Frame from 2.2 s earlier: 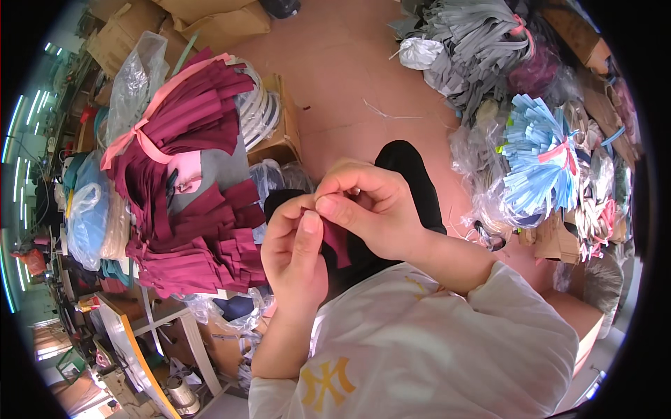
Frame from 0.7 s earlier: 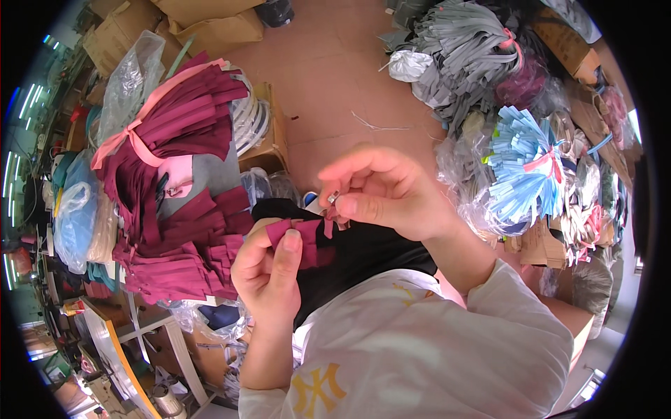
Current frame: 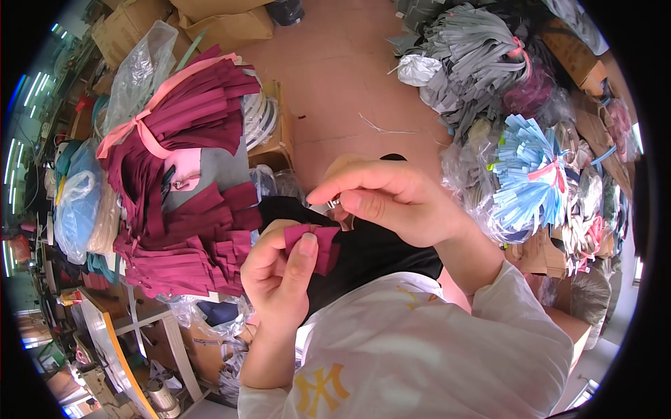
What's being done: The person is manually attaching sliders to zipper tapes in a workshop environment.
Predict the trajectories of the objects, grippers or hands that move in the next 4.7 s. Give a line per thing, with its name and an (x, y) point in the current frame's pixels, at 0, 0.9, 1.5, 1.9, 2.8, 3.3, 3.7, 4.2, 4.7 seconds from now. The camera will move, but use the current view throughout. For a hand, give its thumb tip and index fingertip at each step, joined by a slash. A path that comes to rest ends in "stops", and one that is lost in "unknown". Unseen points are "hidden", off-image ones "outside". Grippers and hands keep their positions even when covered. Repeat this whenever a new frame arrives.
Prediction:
maroon zipper tape: (319, 245) (315, 251) (316, 250) (311, 238) (300, 234) (292, 239) (298, 243) (298, 264) (302, 291)
metal slider with pink pull: (333, 203) (321, 217) (317, 222) (307, 213) (281, 220) (276, 228) (284, 237) (284, 267) (282, 279)
left hand: (306, 240)/(309, 234) (315, 240)/(310, 236) (317, 238)/(312, 236) (301, 231)/(305, 225) (273, 238)/(270, 212) (262, 238)/(268, 216) (267, 247)/(277, 223) (276, 276)/(273, 251) (277, 293)/(271, 265)
right hand: (344, 214)/(318, 199) (337, 215)/(321, 203) (330, 222)/(317, 214) (327, 237)/(310, 199) (307, 231)/(307, 220) (302, 242)/(298, 234) (307, 245)/(306, 238) (311, 259)/(301, 245) (307, 275)/(314, 262)

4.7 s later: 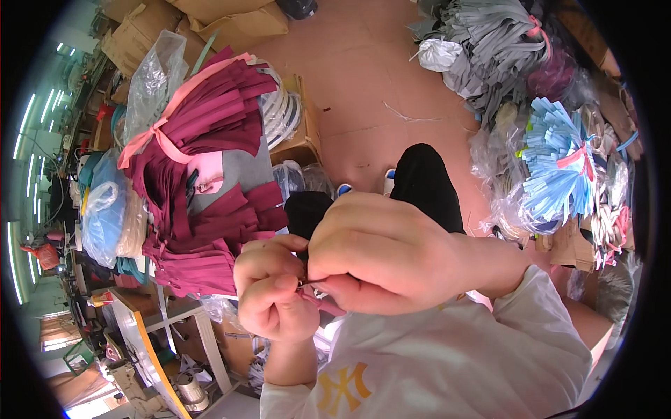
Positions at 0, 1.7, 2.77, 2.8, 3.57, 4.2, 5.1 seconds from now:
maroon zipper tape: (321, 297) (315, 243) (312, 211) (312, 209) (317, 219) (308, 217) (320, 232)
metal slider with pink pull: (301, 286) (312, 268) (319, 242) (320, 240) (318, 242) (313, 228) (300, 226)
left hand: (296, 299)/(289, 272) (308, 276)/(287, 265) (328, 256)/(312, 254) (327, 254)/(311, 251) (323, 260)/(308, 254) (308, 241)/(291, 223) (274, 226)/(281, 218)
right hand: (326, 281)/(332, 270) (345, 256)/(329, 251) (341, 257)/(338, 245) (340, 254)/(337, 243) (334, 252)/(333, 245) (336, 229)/(325, 219) (313, 227)/(295, 201)

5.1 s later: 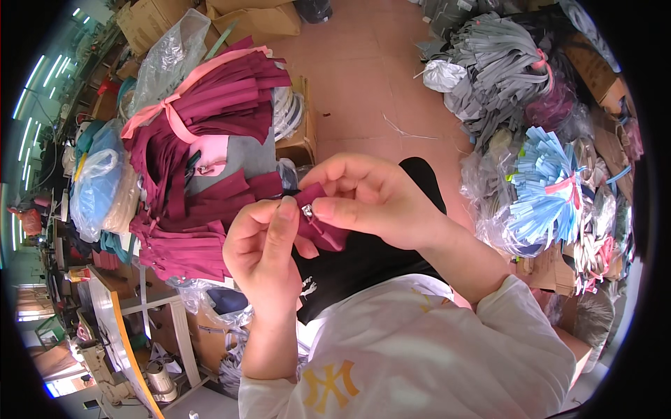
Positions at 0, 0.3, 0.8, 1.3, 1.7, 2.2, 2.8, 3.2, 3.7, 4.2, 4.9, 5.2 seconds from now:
maroon zipper tape: (321, 222) (339, 231) (298, 206) (288, 212) (243, 224) (158, 252) (190, 240) stops
metal slider with pink pull: (307, 211) (313, 212) (309, 217) (302, 219) (292, 233) hidden hidden hidden hidden hidden hidden hidden
maroon zipper tape: hidden hidden hidden hidden hidden hidden hidden hidden (94, 249) (104, 358) (246, 229) (274, 228)
metal slider with pink pull: hidden hidden hidden hidden hidden hidden (206, 169) (206, 169) (203, 170) (201, 170) (213, 137) hidden
left hand: (283, 208)/(289, 201) (293, 198)/(302, 206) (242, 176)/(253, 183) (227, 172)/(242, 178) (197, 203)/(211, 202) (111, 246)/(115, 245) (155, 240)/(152, 226) (140, 231)/(135, 225) (99, 257)/(106, 216) (87, 369)/(73, 328) (244, 245)/(257, 224) (272, 243)/(270, 224)
right hand: (321, 212)/(305, 186) (317, 207)/(304, 179) (314, 223)/(301, 184) (295, 208)/(289, 201) (280, 227)/(279, 220) (182, 250)/(192, 225) (215, 231)/(216, 217) (199, 127)/(191, 112) (117, 216)/(108, 209) (216, 170)/(213, 163) (215, 122)/(210, 119) (279, 196)/(266, 195)

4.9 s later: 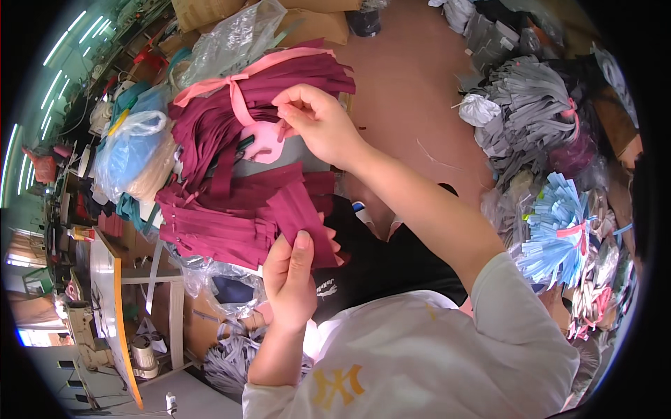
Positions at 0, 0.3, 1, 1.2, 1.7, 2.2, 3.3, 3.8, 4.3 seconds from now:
maroon zipper tape: (301, 218) (330, 222) (374, 223) (382, 227) (368, 200) (385, 229) (416, 209) (441, 218) (423, 228)
metal slider with pink pull: (282, 124) hidden hidden hidden hidden hidden hidden (467, 197) hidden
left hand: (297, 233)/(311, 216) (326, 236)/(326, 218) (366, 228)/(362, 206) (366, 223)/(363, 206) (352, 222)/(352, 194) (365, 221)/(367, 206) (220, 201)/(235, 170) (426, 221)/(422, 207) (409, 209)/(407, 197)
right hand: (285, 110)/(278, 105) (348, 192)/(330, 190) (389, 221)/(384, 209) (392, 215)/(391, 210) (385, 227)/(379, 203) (392, 212)/(388, 204) (464, 211)/(460, 211) (445, 218)/(446, 206) (428, 222)/(427, 213)

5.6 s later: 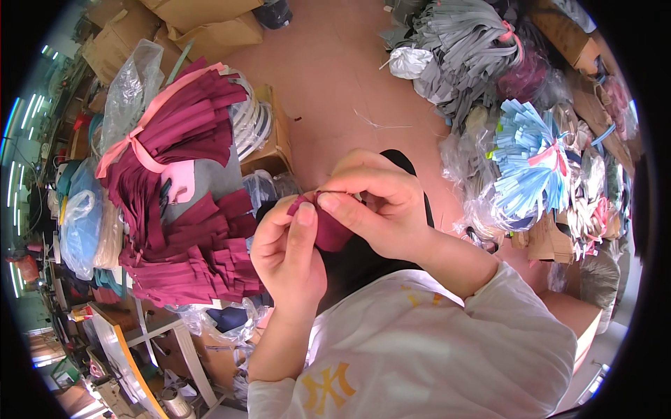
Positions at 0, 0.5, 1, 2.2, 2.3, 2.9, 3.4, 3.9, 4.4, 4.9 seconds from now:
maroon zipper tape: (327, 225) (312, 221) (314, 228) (312, 230) (312, 230) (309, 227) stops
metal slider with pink pull: hidden (348, 164) (336, 169) (310, 205) (310, 206) (311, 207) (310, 212) (312, 211) (307, 212) (310, 205)
left hand: (293, 217)/(300, 205) (294, 218)/(293, 207) (294, 220)/(290, 207) (307, 226)/(307, 215) (307, 225)/(307, 215) (302, 221)/(301, 213) (302, 225)/(299, 219) stops
right hand: (329, 205)/(323, 192) (367, 164)/(339, 153) (354, 164)/(323, 162) (319, 201)/(306, 201) (317, 204)/(306, 201) (320, 205)/(309, 199) (320, 210)/(307, 203) (318, 204)/(313, 201) (317, 202)/(308, 203) (317, 195)/(307, 196)

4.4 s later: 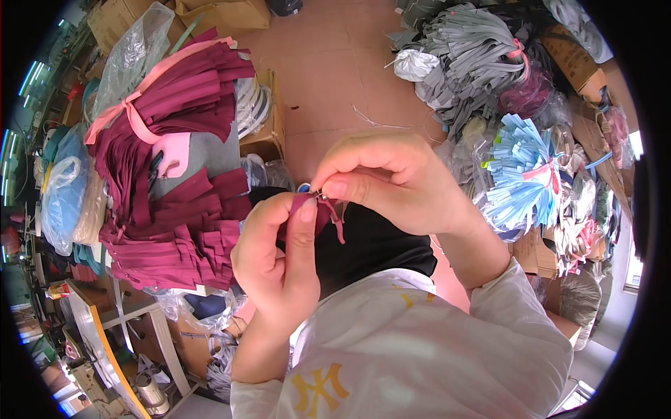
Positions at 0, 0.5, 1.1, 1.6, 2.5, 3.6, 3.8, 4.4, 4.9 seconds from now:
maroon zipper tape: (317, 213) (319, 209) (317, 218) (315, 219) (308, 226) (315, 219) (317, 221) (306, 216) (304, 217)
metal slider with pink pull: (320, 195) (322, 188) (317, 194) (318, 199) (286, 193) (291, 208) (298, 210) (288, 212) (287, 210)
left hand: (304, 208)/(303, 201) (306, 207)/(302, 199) (302, 209)/(294, 199) (298, 213)/(297, 201) (281, 213)/(270, 178) (278, 225)/(276, 195) (291, 223)/(287, 202) (286, 222)/(279, 208) (285, 225)/(279, 205)
right hand: (332, 185)/(321, 186) (331, 177)/(320, 178) (328, 202)/(320, 184) (330, 206)/(322, 199) (318, 203)/(314, 191) (324, 221)/(329, 213) (326, 226)/(338, 210) (320, 213)/(318, 203) (318, 209)/(315, 201)

